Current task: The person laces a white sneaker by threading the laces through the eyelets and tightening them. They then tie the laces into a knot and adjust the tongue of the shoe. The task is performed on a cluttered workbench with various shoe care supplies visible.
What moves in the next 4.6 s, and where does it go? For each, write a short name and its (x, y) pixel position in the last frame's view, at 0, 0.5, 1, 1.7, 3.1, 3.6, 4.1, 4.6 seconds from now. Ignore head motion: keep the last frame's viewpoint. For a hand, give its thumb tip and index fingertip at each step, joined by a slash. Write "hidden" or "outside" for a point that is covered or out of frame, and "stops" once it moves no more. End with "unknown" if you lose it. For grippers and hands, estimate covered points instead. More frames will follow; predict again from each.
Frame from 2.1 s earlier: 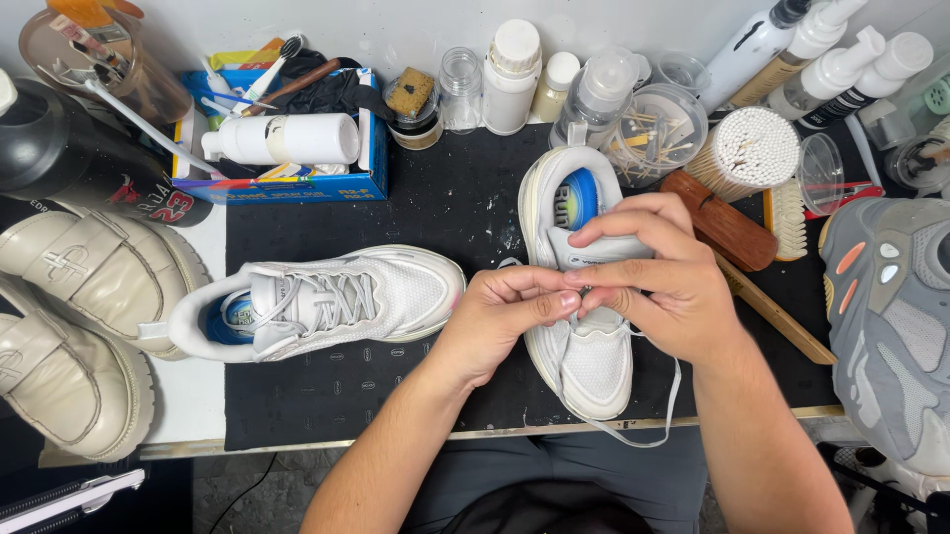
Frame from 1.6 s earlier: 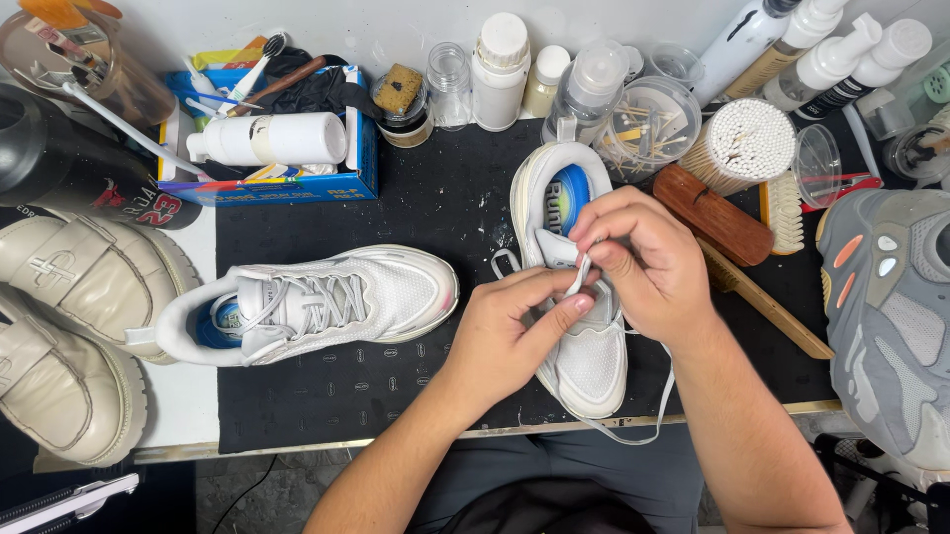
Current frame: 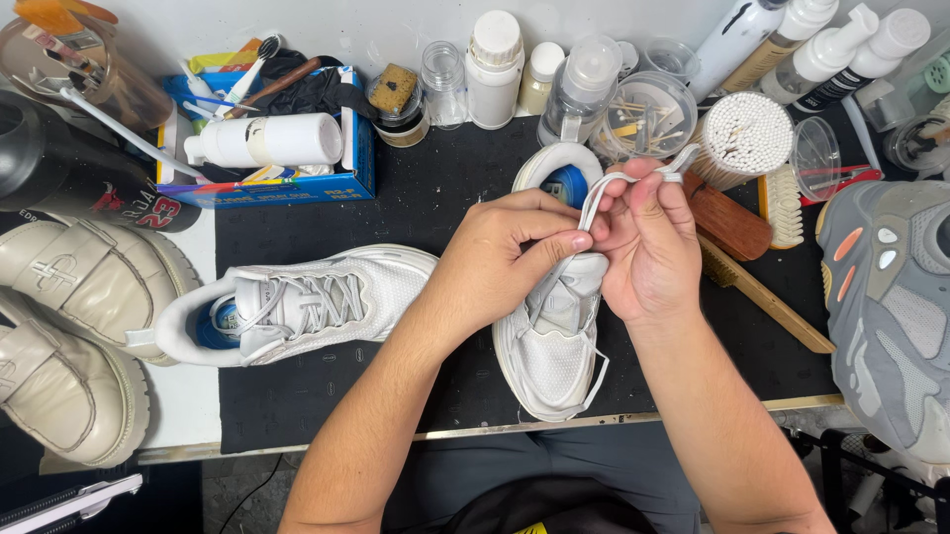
white sneaker: (552, 289) (541, 299) (540, 305) (542, 303) (549, 286) (550, 283) (542, 282) (541, 282)
white shoelace: (597, 196) (553, 196) (558, 202) (573, 193) (602, 198) (606, 203) (531, 204) (577, 205)
left hand: (582, 241)/(587, 231) (562, 176)/(574, 170) (573, 177)/(587, 171) (587, 186)/(585, 167) (590, 220)/(593, 215) (602, 240)/(604, 229) (533, 187)/(550, 181) (564, 208)/(556, 187)
right hand: (654, 177)/(632, 165) (559, 246)/(530, 243) (572, 230)/(529, 244) (556, 239)/(544, 249) (674, 173)/(651, 179) (671, 133)/(651, 143) (565, 197)/(540, 198) (606, 181)/(587, 194)

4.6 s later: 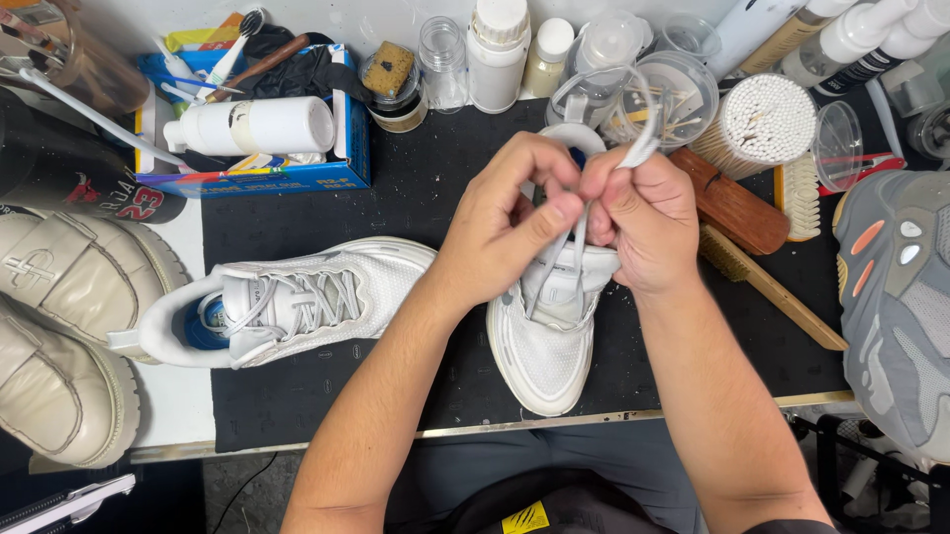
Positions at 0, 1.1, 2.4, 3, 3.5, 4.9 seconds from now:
white sneaker: (549, 282) (570, 268) (576, 257) (568, 253) (558, 249) (551, 252)
white shoelace: (589, 200) (608, 189) (583, 165) (600, 174) (570, 202) (560, 216)
left hand: (576, 204)/(567, 180) (610, 215)/(598, 204) (598, 187)/(572, 203) (592, 230)/(570, 201) (579, 314)/(578, 294) (586, 316)/(589, 300)
right hand: (621, 174)/(600, 187) (602, 319)/(593, 301) (611, 302)/(617, 300) (610, 290)/(626, 259) (573, 291)/(587, 276) (587, 275)/(597, 267)

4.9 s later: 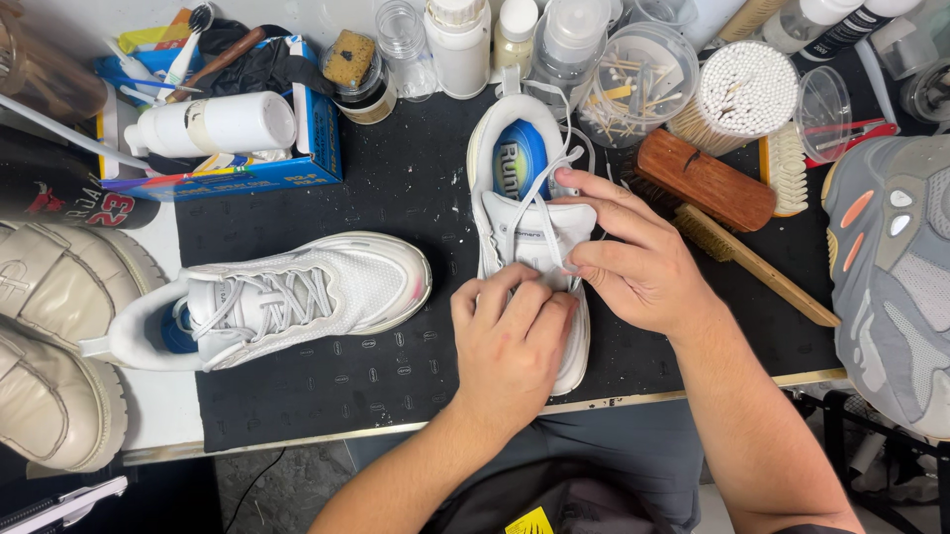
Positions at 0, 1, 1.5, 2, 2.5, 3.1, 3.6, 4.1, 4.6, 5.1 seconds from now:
white shoelace: (537, 208) (549, 194) (604, 250) (617, 264) (583, 291) (571, 290) (538, 299) (531, 304) (528, 304) (522, 302)
left hand: (569, 310)/(570, 293) (526, 226)/(508, 215) (586, 278)/(575, 257) (540, 306)/(551, 259) (479, 300)/(478, 293) (495, 309)/(484, 297) (262, 277)/(239, 271) (345, 288)/(358, 257) (429, 226)/(409, 190) (436, 305)/(418, 269)
right hand: (569, 268)/(578, 259) (560, 256)/(590, 236) (550, 314)/(556, 265) (667, 246)/(640, 242) (685, 249)/(657, 252) (681, 244)/(662, 241) (802, 239)/(831, 215) (591, 306)/(586, 291) (543, 324)/(535, 315) (555, 318)/(547, 305)

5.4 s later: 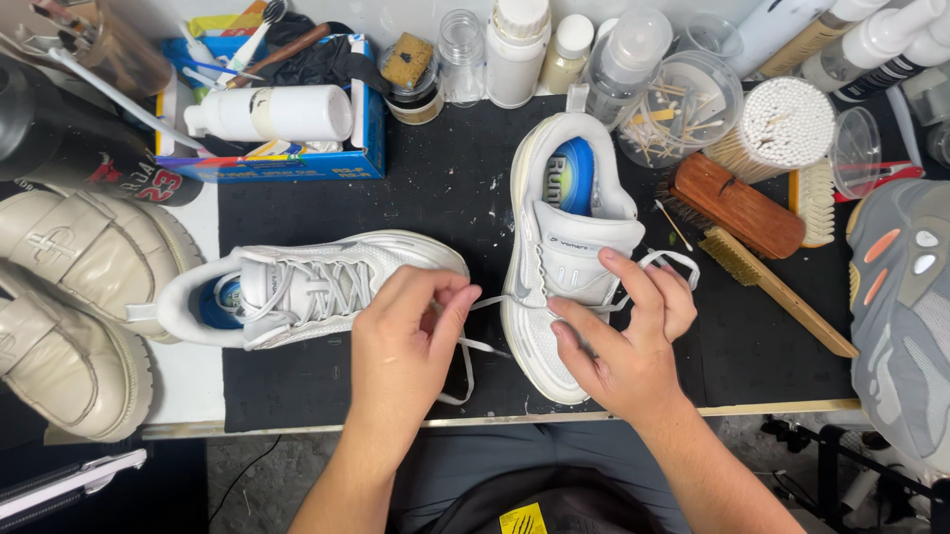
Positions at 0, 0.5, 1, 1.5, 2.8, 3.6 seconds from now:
white shoelace: (537, 303) (562, 303) (541, 297) (543, 288) (647, 285) (604, 304)
left hand: (472, 294)/(460, 286) (543, 328)/(531, 294) (522, 301)/(517, 281) (533, 297)/(539, 277) (544, 311)/(542, 283) (529, 298)/(553, 274)
right hand: (560, 321)/(554, 307) (540, 339)/(547, 324) (557, 313)/(557, 296) (556, 307)/(555, 294) unknown

